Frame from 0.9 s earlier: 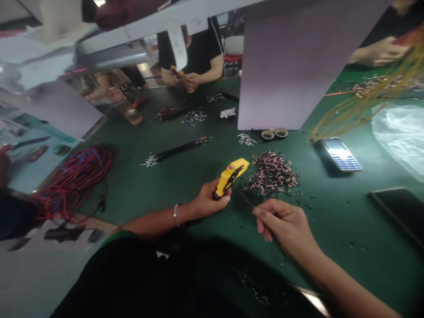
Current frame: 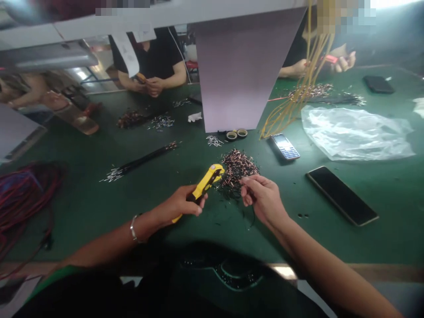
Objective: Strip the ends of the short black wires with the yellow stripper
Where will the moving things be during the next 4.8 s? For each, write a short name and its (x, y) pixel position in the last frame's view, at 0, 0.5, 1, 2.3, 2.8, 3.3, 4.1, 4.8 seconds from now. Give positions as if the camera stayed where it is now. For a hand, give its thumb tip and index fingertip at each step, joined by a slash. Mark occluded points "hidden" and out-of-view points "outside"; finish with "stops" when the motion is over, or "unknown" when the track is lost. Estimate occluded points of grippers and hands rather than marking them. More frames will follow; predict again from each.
yellow and black wire stripper: (201, 189) (206, 181) (232, 190) (240, 183) (252, 174) (254, 175) (250, 181) (245, 186)
short black wire: (249, 193) (244, 193) hidden hidden hidden (218, 179) (214, 177) (210, 173)
left hand: (200, 210)/(206, 198) (207, 207)/(217, 191) (233, 219)/(244, 205) (250, 208)/(250, 188) (239, 204)/(239, 193) (215, 181)/(225, 174) (209, 175)/(214, 178) (207, 171)/(210, 173)
right hand: (243, 179)/(245, 184) (238, 181)/(238, 183) (238, 184)/(239, 190) (238, 188)/(234, 180) (250, 185)/(235, 168) (250, 195)/(237, 171) (247, 202)/(232, 180) (246, 209)/(228, 188)

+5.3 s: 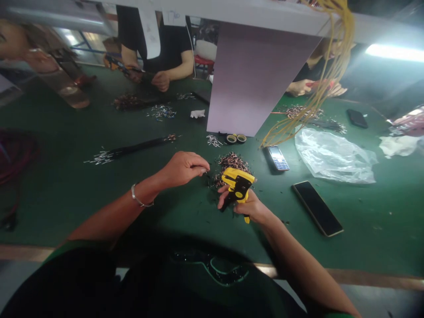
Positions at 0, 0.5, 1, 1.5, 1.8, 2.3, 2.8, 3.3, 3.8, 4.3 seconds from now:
yellow and black wire stripper: (238, 191) (238, 191) (237, 192) (236, 191) (234, 190) (232, 188) (232, 188) (237, 186) (246, 184) (235, 181)
left hand: (204, 169)/(208, 173) (204, 169)/(211, 172) (202, 169)/(210, 172) (201, 168)/(208, 170) (199, 166)/(208, 169) (199, 165)/(207, 168) (200, 164)/(207, 167) (205, 168)/(211, 168) (234, 231)/(235, 178) unknown
right hand: (236, 213)/(221, 192) (235, 212)/(219, 192) (226, 209)/(218, 192) (221, 207)/(218, 195) (220, 205)/(218, 197) (216, 202)/(219, 198) (217, 201)/(219, 197) (220, 195)/(223, 193) (228, 186)/(229, 192) (221, 182)/(224, 183)

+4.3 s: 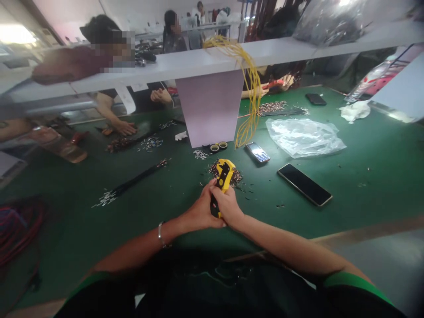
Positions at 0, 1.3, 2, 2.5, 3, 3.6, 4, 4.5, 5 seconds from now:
yellow and black wire stripper: (222, 183) (157, 183) (163, 183) (209, 185) (203, 181) (203, 181) (199, 184) (201, 190) (204, 191)
right hand: (211, 187)/(215, 188) (233, 175)/(234, 177) (231, 174)/(233, 177) (228, 175)/(231, 176) (226, 177)/(230, 179) (223, 186)/(218, 182) (226, 186)/(218, 187) (230, 181)/(223, 182) (229, 181)/(223, 183)

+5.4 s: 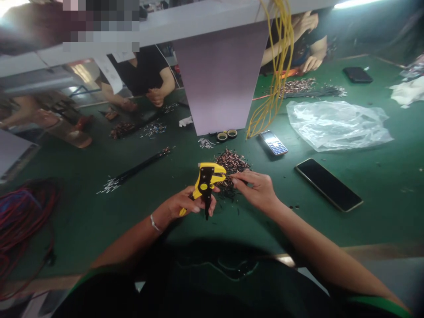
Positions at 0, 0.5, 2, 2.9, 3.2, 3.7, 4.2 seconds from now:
yellow and black wire stripper: (204, 187) (206, 188) (205, 188) (192, 177) (196, 177) (200, 182) (202, 183)
short black wire: (235, 180) (234, 180) (236, 180) (239, 172) (237, 175) (234, 183) (231, 189)
left hand: (199, 212)/(218, 192) (200, 212)/(217, 194) (209, 207)/(210, 201) (200, 200)/(203, 192) (202, 198)/(205, 190) (200, 207)/(212, 191) (204, 210)/(214, 194)
right hand: (236, 179)/(228, 180) (235, 180)/(227, 180) (236, 178)/(227, 178) (241, 172)/(233, 170) (238, 176)/(231, 174) (236, 181)/(229, 183) (234, 190)/(233, 198)

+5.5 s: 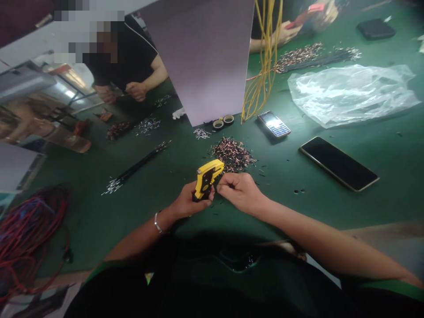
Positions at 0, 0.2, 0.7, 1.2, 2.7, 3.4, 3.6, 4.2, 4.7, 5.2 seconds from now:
yellow and black wire stripper: (206, 181) (205, 182) (202, 181) (195, 177) (198, 177) (200, 179) (200, 179) (190, 176) (200, 184) (198, 186)
short black wire: (221, 186) (220, 186) (220, 185) (219, 181) (225, 181) (225, 182) (224, 183) (223, 179) (232, 174) (230, 176)
left hand: (212, 204)/(211, 195) (212, 203)/(210, 197) (211, 196)/(206, 195) (205, 199)/(209, 188) (206, 202)/(211, 183) (209, 201)/(210, 189) (211, 200)/(209, 192) (203, 196)/(207, 187) (194, 209)/(210, 198) (196, 210)/(209, 202)
right hand: (221, 187)/(226, 196) (222, 187)/(227, 195) (219, 187)/(222, 193) (222, 181)/(220, 187) (229, 182)/(228, 189) (227, 184)/(227, 192) (227, 185)/(227, 192) (227, 181)/(229, 187) (231, 174)/(232, 179) (231, 177)/(231, 181)

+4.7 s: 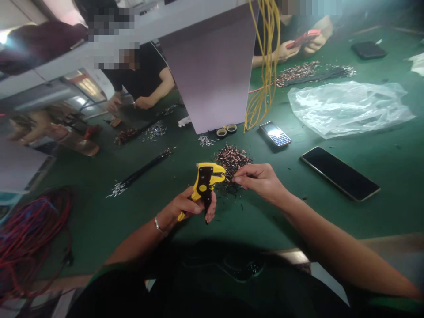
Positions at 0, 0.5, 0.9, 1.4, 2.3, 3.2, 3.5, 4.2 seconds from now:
left hand: (198, 213)/(213, 202) (200, 214)/(212, 206) (202, 213)/(212, 207) (206, 210)/(210, 207) (206, 207)/(208, 204) (195, 203)/(216, 193) (192, 210)/(217, 186) (190, 216)/(220, 190)

